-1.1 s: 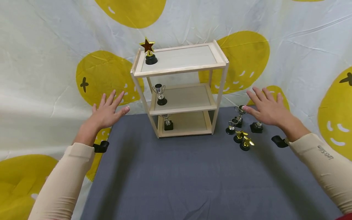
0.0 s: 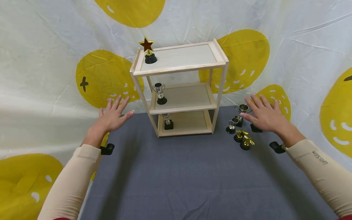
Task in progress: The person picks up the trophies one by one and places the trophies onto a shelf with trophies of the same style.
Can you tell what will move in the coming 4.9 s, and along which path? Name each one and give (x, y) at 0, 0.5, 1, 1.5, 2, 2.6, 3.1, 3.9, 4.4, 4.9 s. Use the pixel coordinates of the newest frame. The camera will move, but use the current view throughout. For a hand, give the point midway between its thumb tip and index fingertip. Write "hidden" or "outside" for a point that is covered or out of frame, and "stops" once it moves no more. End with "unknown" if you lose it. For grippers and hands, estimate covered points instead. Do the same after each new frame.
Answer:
left hand: (134, 104) (136, 107) (138, 110) (141, 111) (144, 111) (146, 110) (148, 110) stops

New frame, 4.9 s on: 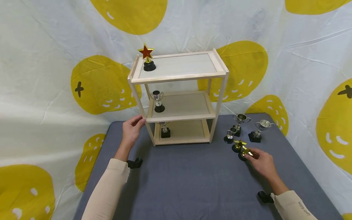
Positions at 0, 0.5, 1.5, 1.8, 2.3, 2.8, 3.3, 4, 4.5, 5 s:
gold star trophy with red center and black base: (244, 153) (244, 153) (249, 151) (250, 151) (250, 148) (250, 145) (251, 144) (249, 141) (245, 141) (242, 141)
right hand: (251, 153) (253, 154) (258, 149) (259, 148) (260, 146) (259, 142) (260, 140) (258, 138) (253, 137) (250, 137)

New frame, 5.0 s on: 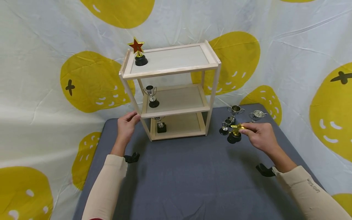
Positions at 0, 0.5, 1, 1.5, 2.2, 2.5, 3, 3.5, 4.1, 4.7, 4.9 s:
gold star trophy with red center and black base: (236, 133) (233, 133) (230, 131) (227, 131) (222, 130) (219, 130) (215, 128) (211, 128) (205, 127) (201, 127) (200, 127)
right hand: (244, 129) (241, 129) (238, 129) (235, 127) (229, 128) (227, 127) (222, 126) (217, 125) (212, 124) (208, 125) (206, 125)

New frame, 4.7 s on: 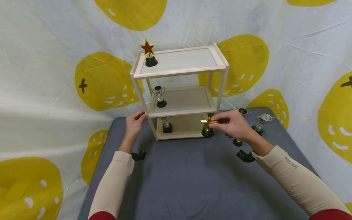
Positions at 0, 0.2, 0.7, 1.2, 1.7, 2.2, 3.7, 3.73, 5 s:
gold star trophy with red center and black base: (207, 127) (206, 127) (203, 127) (197, 127) (193, 127) (189, 125) (184, 120) (184, 120) (184, 109)
right hand: (214, 125) (213, 125) (209, 125) (203, 125) (198, 125) (195, 124) (190, 117) (190, 117) (189, 106)

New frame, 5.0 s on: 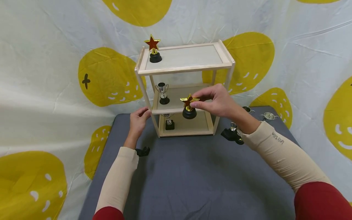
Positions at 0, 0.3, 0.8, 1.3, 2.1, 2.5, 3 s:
gold star trophy with red center and black base: (189, 106) (188, 105) (187, 101) (186, 95) (185, 87) hidden hidden
right hand: (194, 104) (194, 102) (192, 97) (192, 91) (191, 82) unknown

